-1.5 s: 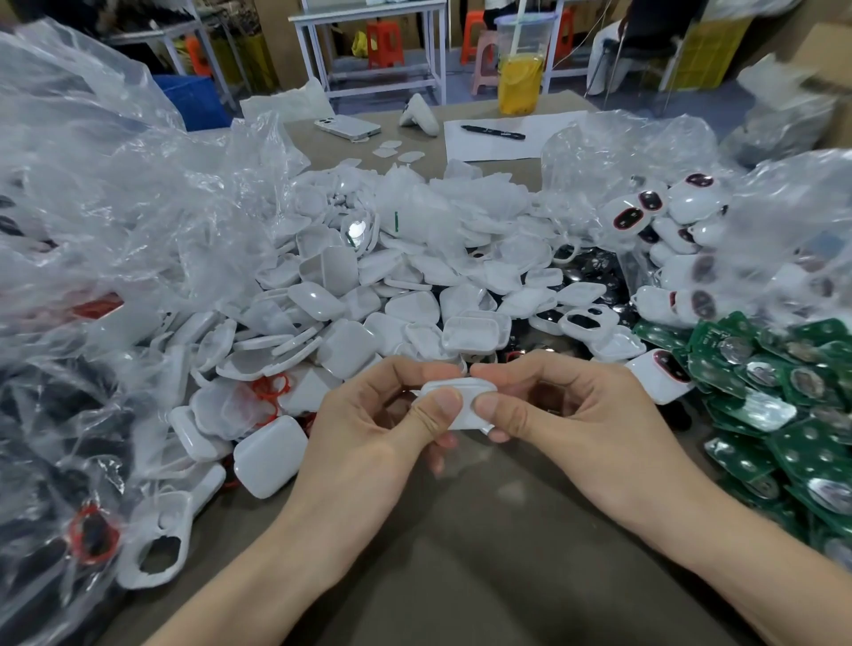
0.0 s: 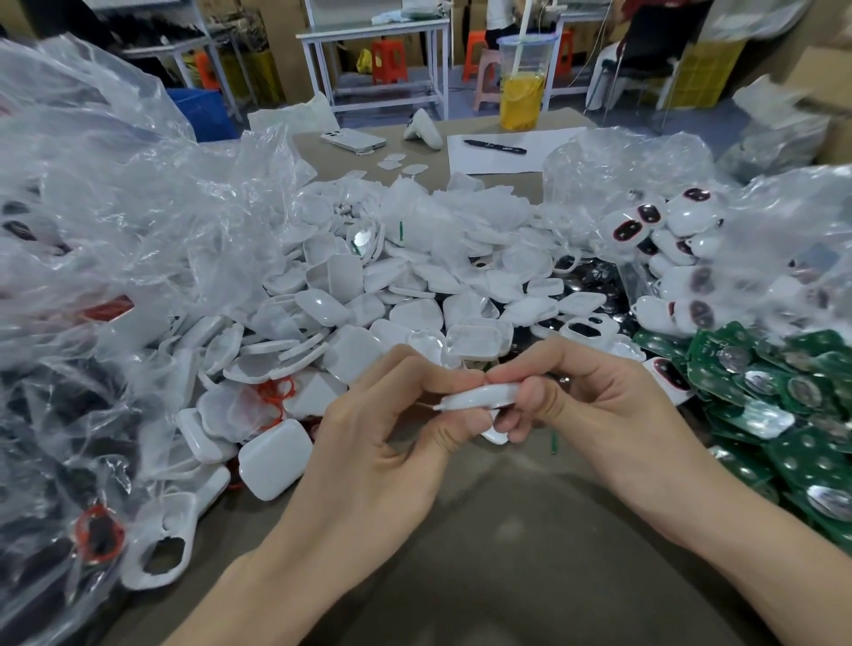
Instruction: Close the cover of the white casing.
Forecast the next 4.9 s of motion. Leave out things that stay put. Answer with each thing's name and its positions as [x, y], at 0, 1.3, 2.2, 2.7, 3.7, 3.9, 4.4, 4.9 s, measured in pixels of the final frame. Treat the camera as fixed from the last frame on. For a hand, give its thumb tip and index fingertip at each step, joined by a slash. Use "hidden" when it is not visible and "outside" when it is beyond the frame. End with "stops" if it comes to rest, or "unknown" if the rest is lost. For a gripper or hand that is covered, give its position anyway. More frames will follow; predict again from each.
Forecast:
white casing with red-rimmed black display: [479, 397] [470, 388] [489, 379] [488, 386] [491, 386] [492, 385] [486, 423] [493, 449]
left hand: [485, 408]/[489, 389] [456, 391]/[458, 380] [479, 405]/[477, 381] [487, 396]/[472, 369] [472, 400]/[468, 385] [471, 402]/[467, 386] [493, 410]/[474, 395] [487, 450]/[481, 436]
right hand: [520, 386]/[489, 382] [485, 414]/[486, 381] [499, 412]/[513, 325] [510, 401]/[501, 362] [493, 420]/[534, 343] [508, 424]/[526, 328] [502, 447]/[481, 400] [491, 483]/[482, 427]

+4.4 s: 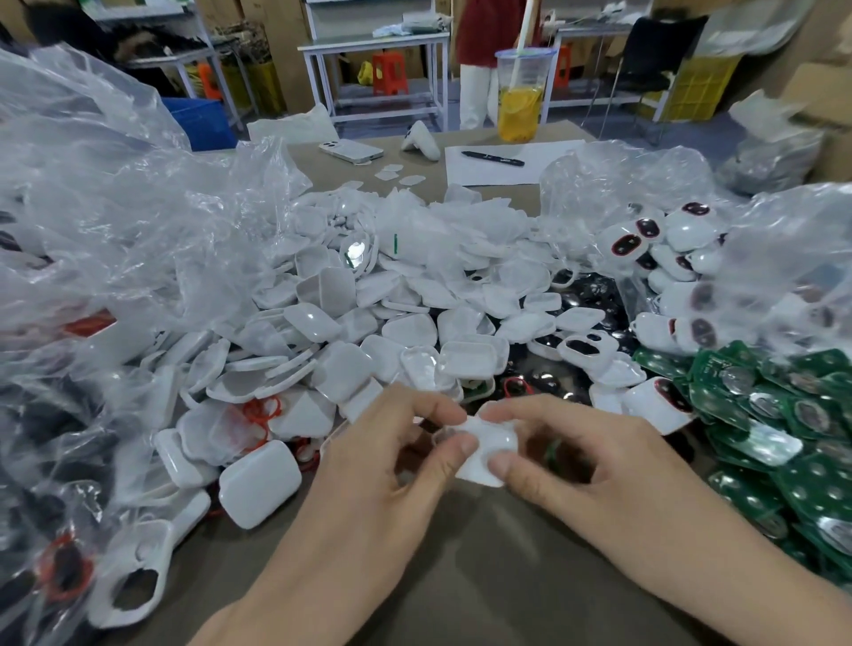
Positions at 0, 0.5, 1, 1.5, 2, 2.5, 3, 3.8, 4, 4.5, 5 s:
white casing with red-rimmed black display: [479, 450] [488, 476] [504, 484] [506, 476] [493, 483] [494, 482] [498, 484] [505, 448] [503, 451] [504, 489] [503, 493]
left hand: [487, 437]/[468, 420] [481, 478]/[475, 462] [488, 456]/[479, 452] [467, 486]/[471, 489] [465, 484]/[475, 462] [452, 495]/[457, 486] [447, 455]/[455, 454] [487, 475]/[512, 435] [499, 487]/[521, 426] [517, 520]/[537, 444] [515, 517]/[535, 437]
right hand: [496, 477]/[474, 425] [485, 514]/[477, 451] [494, 520]/[475, 453] [492, 525]/[473, 446] [481, 523]/[461, 443] [479, 520]/[466, 442] [481, 527]/[471, 447] [517, 490]/[498, 397] [508, 479]/[491, 405] [513, 509]/[478, 445] [499, 476]/[478, 427]

